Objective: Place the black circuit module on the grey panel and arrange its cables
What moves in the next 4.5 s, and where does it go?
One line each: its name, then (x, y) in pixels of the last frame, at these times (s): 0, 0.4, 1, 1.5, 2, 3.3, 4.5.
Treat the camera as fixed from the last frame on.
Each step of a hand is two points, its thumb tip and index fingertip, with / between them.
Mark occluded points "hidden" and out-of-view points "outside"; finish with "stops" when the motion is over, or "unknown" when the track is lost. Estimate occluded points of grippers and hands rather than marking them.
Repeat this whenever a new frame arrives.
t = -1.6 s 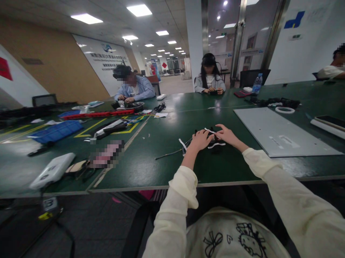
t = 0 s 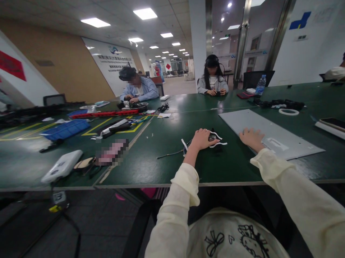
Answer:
black circuit module with taped cables: (208, 137) (207, 130) (206, 128) (211, 134) (213, 141) (209, 143) (209, 143)
flat grey panel: (261, 131) (246, 133) (223, 144) (210, 149) stops
left hand: (219, 141)/(210, 136) (218, 134)/(209, 130) (218, 134)/(209, 128) (222, 140)/(212, 134) (224, 148)/(215, 140) (190, 156)/(184, 151) (189, 157)/(183, 149)
right hand: (241, 132)/(245, 131) (228, 138)/(231, 133) (218, 160)/(214, 150) (223, 160)/(219, 161) (233, 149)/(231, 151) (229, 154)/(225, 142) (230, 154)/(225, 142)

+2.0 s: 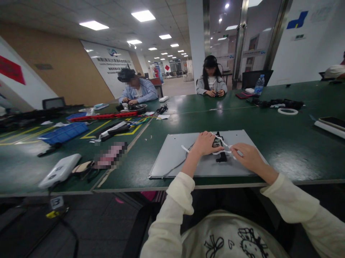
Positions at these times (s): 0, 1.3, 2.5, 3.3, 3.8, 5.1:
left hand: (224, 149)/(214, 141) (189, 159)/(184, 153) (189, 159)/(182, 151) (155, 152)/(148, 146) (176, 160)/(174, 155) (187, 146)/(186, 142)
right hand: (233, 150)/(230, 153) (228, 155)/(225, 143) (230, 155)/(225, 143) (229, 155)/(226, 145) (229, 154)/(226, 145) (225, 143)/(222, 133)

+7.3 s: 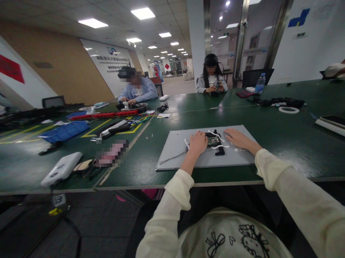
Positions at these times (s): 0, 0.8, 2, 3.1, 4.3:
left hand: (206, 137)/(206, 136) (210, 134)/(212, 132) (211, 136)/(212, 133) (209, 133)/(212, 130) (218, 143)/(216, 150)
right hand: (226, 137)/(223, 132) (226, 136)/(223, 132) (224, 146)/(220, 139) (222, 144)/(223, 145) (224, 142)/(224, 145)

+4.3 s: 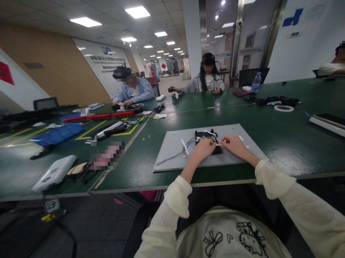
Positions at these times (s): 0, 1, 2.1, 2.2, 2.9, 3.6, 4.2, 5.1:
flat grey panel: (205, 145) (205, 145) (205, 145) (205, 145) (205, 145) (205, 145) (205, 145) (213, 143)
left hand: (215, 143)/(213, 149) (206, 149)/(206, 151) (181, 141)/(182, 138) (181, 141)/(182, 137) (183, 137)/(180, 135) (183, 143)/(186, 138) (182, 142)/(180, 136) (172, 136)/(171, 130)
right hand: (221, 142)/(221, 144) (226, 143)/(225, 139) (223, 143)/(220, 140) (223, 142)/(219, 139) (193, 149)/(187, 146) (190, 160)/(187, 153) (191, 161)/(190, 158) (191, 159)/(186, 150)

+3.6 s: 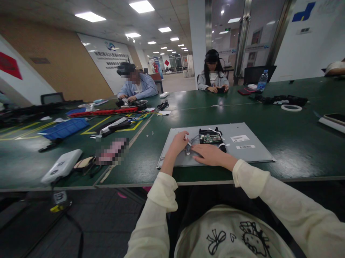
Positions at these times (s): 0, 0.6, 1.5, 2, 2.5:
flat grey panel: (211, 143) (211, 143) (218, 141) (246, 134) (272, 131)
left hand: (187, 140)/(190, 135) (186, 139)/(184, 133) (176, 133)/(176, 126) (180, 135)/(181, 132) (185, 139)/(187, 139)
right hand: (194, 158)/(191, 150) (195, 158)/(194, 155) (195, 156)/(190, 147) (213, 131)/(212, 127) (235, 121)/(237, 121)

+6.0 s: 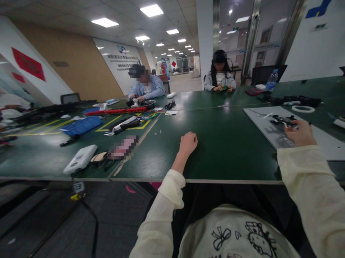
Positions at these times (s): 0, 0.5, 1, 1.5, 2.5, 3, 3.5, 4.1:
black circuit module with taped cables: (285, 122) (285, 121) (285, 119) (292, 100) (217, 135) (215, 136) (218, 127) (219, 126)
left hand: (195, 138)/(197, 141) (195, 138)/(197, 140) (196, 138)/(197, 140) (196, 138)/(198, 140) (204, 136)/(203, 129) (211, 142)/(212, 134) (197, 129)/(197, 126) (197, 132)/(196, 133)

